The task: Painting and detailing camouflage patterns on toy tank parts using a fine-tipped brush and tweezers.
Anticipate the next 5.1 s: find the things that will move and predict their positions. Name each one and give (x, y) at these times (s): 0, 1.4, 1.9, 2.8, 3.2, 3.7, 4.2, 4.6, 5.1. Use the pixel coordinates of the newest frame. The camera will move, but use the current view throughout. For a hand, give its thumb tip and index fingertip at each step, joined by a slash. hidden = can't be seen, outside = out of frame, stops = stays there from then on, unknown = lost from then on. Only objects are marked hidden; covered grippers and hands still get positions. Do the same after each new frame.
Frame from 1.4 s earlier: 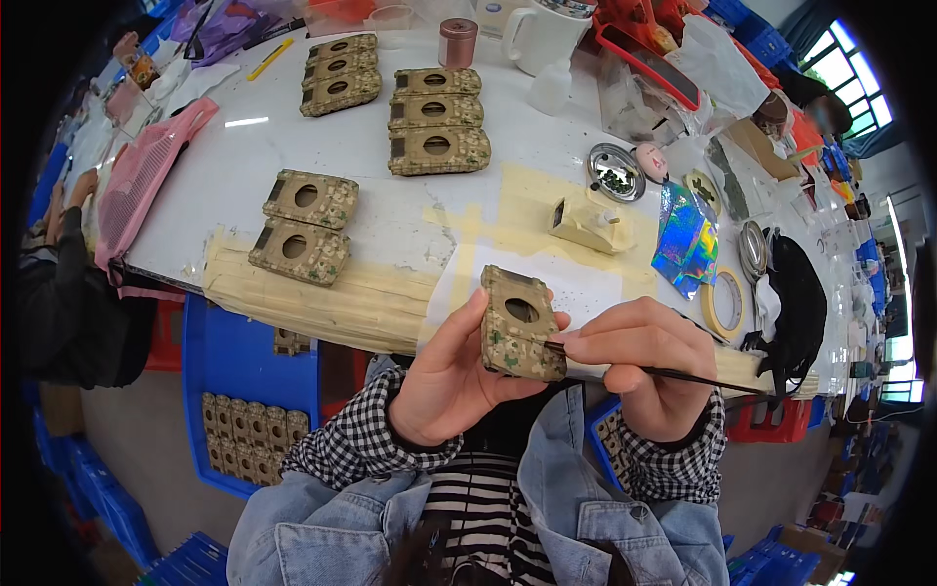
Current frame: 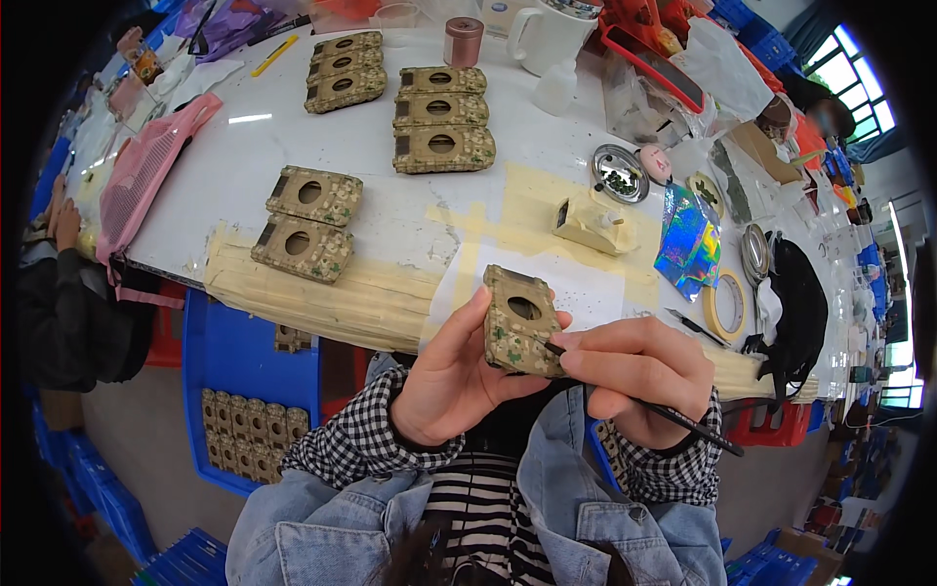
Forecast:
camouflage toy tank hull: (523, 322) (524, 322) (508, 310) (514, 299) (521, 308) stops
black tweezers: (644, 401) (653, 388) (684, 292) (683, 313) (649, 315) (647, 315) (645, 311) (644, 304) (640, 302)
thin glue applicator with a wooden handle: (613, 221) (613, 221) (622, 247) (635, 293) (605, 305) (600, 304) (599, 300) (598, 293) (595, 291)
left hand: (474, 288)/(544, 294) (474, 287)/(546, 293) (458, 275)/(533, 277) (470, 269)/(538, 265) (468, 276)/(537, 278) stops
right hand: (574, 419)/(573, 362) (587, 414)/(584, 352) (650, 269)/(657, 248) (632, 298)/(645, 275) (597, 304)/(601, 291) (593, 304)/(603, 293) (597, 299)/(602, 291) (605, 287)/(600, 286) (603, 285)/(596, 283)

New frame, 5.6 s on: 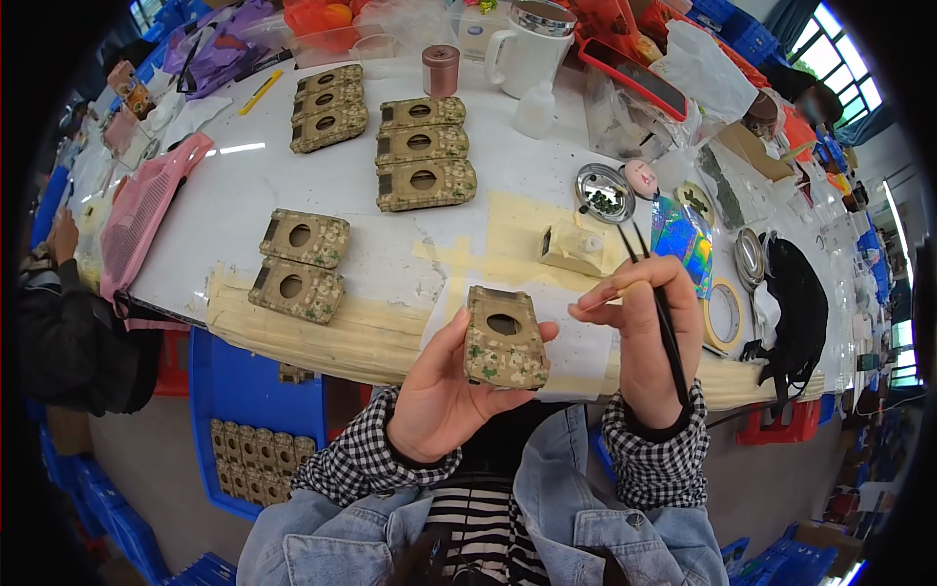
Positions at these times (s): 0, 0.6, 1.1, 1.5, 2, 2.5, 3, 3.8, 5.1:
camouflage toy tank hull: (504, 337) (437, 321) (459, 332) (461, 334) (460, 335) (469, 336) (502, 378) (499, 383) (509, 411)
black tweezers: (659, 314) (665, 285) (622, 358) (612, 366) (601, 377) (615, 365) (599, 401) (597, 411) (642, 322)
thin glue applicator with a wooden handle: (615, 302) (595, 241) stops
left hand: (453, 310)/(522, 301) (382, 297)/(462, 272) (401, 299)/(468, 273) (395, 297)/(467, 280) (395, 297)/(468, 283) (405, 302)/(475, 278) (461, 332)/(522, 306) (457, 345)/(519, 305) (466, 404)/(530, 357)
right hand: (632, 283)/(619, 284) (644, 264)/(664, 216) (587, 363)/(582, 358) (570, 376)/(572, 359) (563, 387)/(565, 368) (575, 374)/(578, 354) (560, 393)/(578, 360) (557, 399)/(573, 363) (646, 306)/(615, 321)

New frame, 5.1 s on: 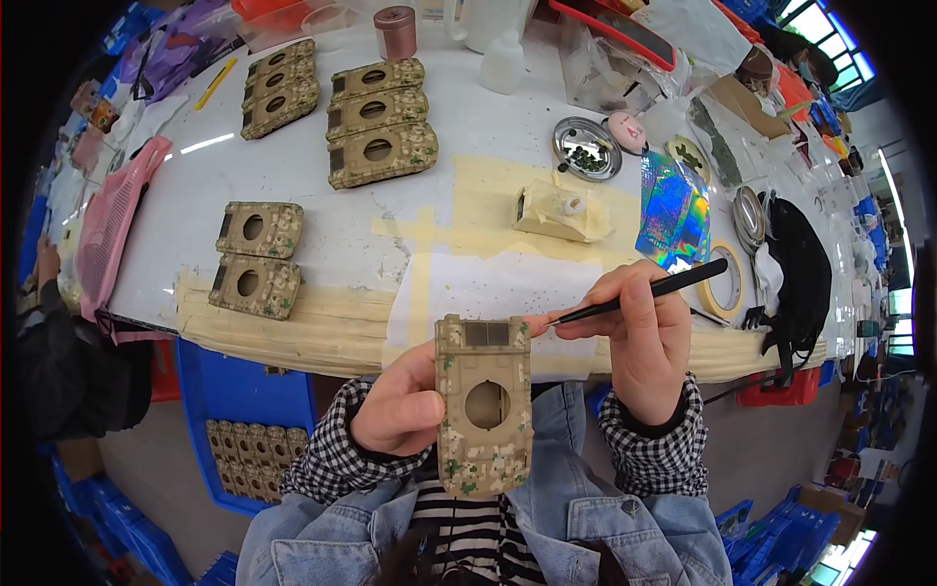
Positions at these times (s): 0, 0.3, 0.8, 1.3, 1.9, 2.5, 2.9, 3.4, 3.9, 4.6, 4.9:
camouflage toy tank hull: (485, 404) (485, 403) (485, 400) (479, 393) (481, 338) (483, 341) (485, 339) (484, 337) (484, 339) (464, 323) (462, 321)
black tweezers: (634, 296) (633, 296) (636, 291) (640, 286) (656, 350) (650, 361) (646, 355) (644, 355) (644, 353) (631, 237) (616, 228)
thin glue applicator with a wooden handle: (577, 204) (577, 204) (577, 204) (577, 204) (577, 204) (577, 204) (577, 204) (577, 204) (577, 204) (577, 204) (571, 235)
left hand: (431, 403)/(508, 339) (436, 398)/(508, 331) (434, 396)/(510, 333) (421, 375)/(516, 323) (424, 303)/(508, 289) (426, 306)/(508, 295) (427, 305)/(506, 294) (425, 307)/(507, 293) (425, 306)/(505, 292) (412, 295)/(493, 278) (408, 292)/(493, 276)

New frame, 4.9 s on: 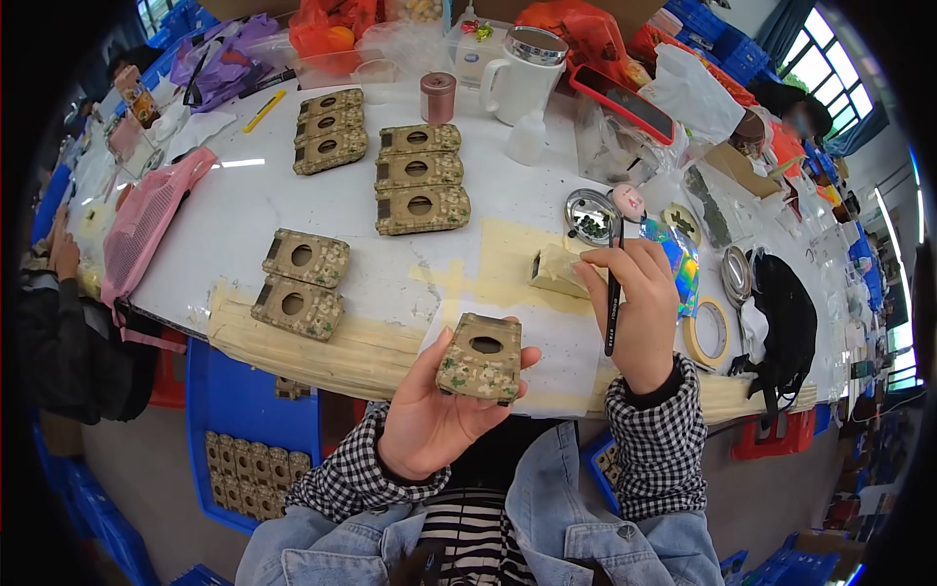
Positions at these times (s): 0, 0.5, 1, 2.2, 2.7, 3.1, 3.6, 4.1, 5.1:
camouflage toy tank hull: (482, 357) (489, 366) hidden (406, 344) (420, 347) stops
black tweezers: (613, 286) (610, 345) (597, 341) (627, 336) (588, 329) (585, 329) (584, 329) (585, 329) hidden
thin glue applicator with a wooden handle: (573, 297) (562, 349) (552, 349) (593, 267) stops
right hand: (590, 271)/(601, 259) (570, 347)/(565, 332) (562, 345)/(554, 335) (599, 337)/(632, 279) (563, 329)/(548, 332) stops

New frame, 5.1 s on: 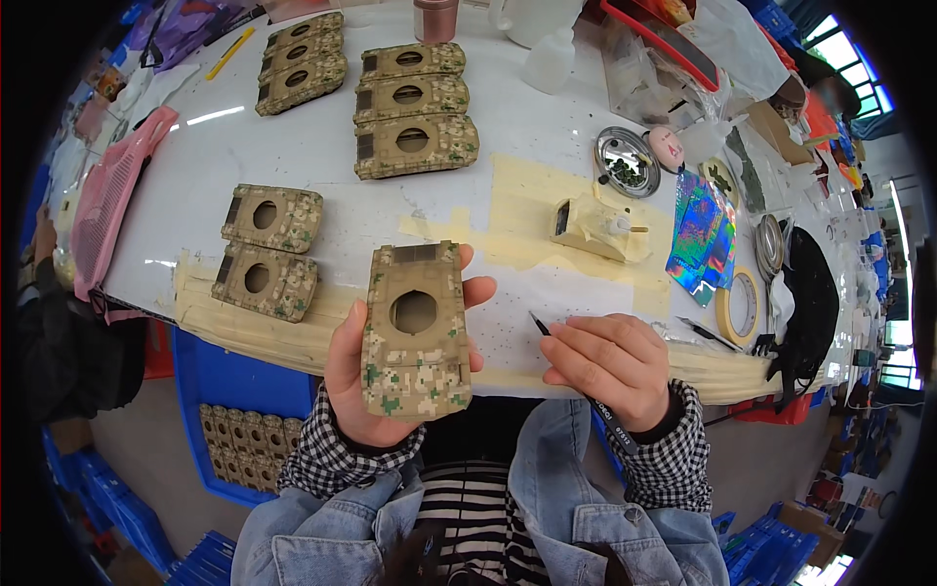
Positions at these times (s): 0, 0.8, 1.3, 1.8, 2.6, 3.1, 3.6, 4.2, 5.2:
camouflage toy tank hull: (417, 330) (417, 331) (432, 322) (489, 339) (498, 366) stops
black tweezers: hidden (584, 383) (656, 340) (675, 310) (686, 370) (683, 369) (681, 373) (677, 368) (676, 365)
left hand: (343, 289)/(435, 244) (343, 291)/(436, 245) (366, 277)/(454, 253) (430, 292)/(521, 287) (456, 315)/(541, 335) stops

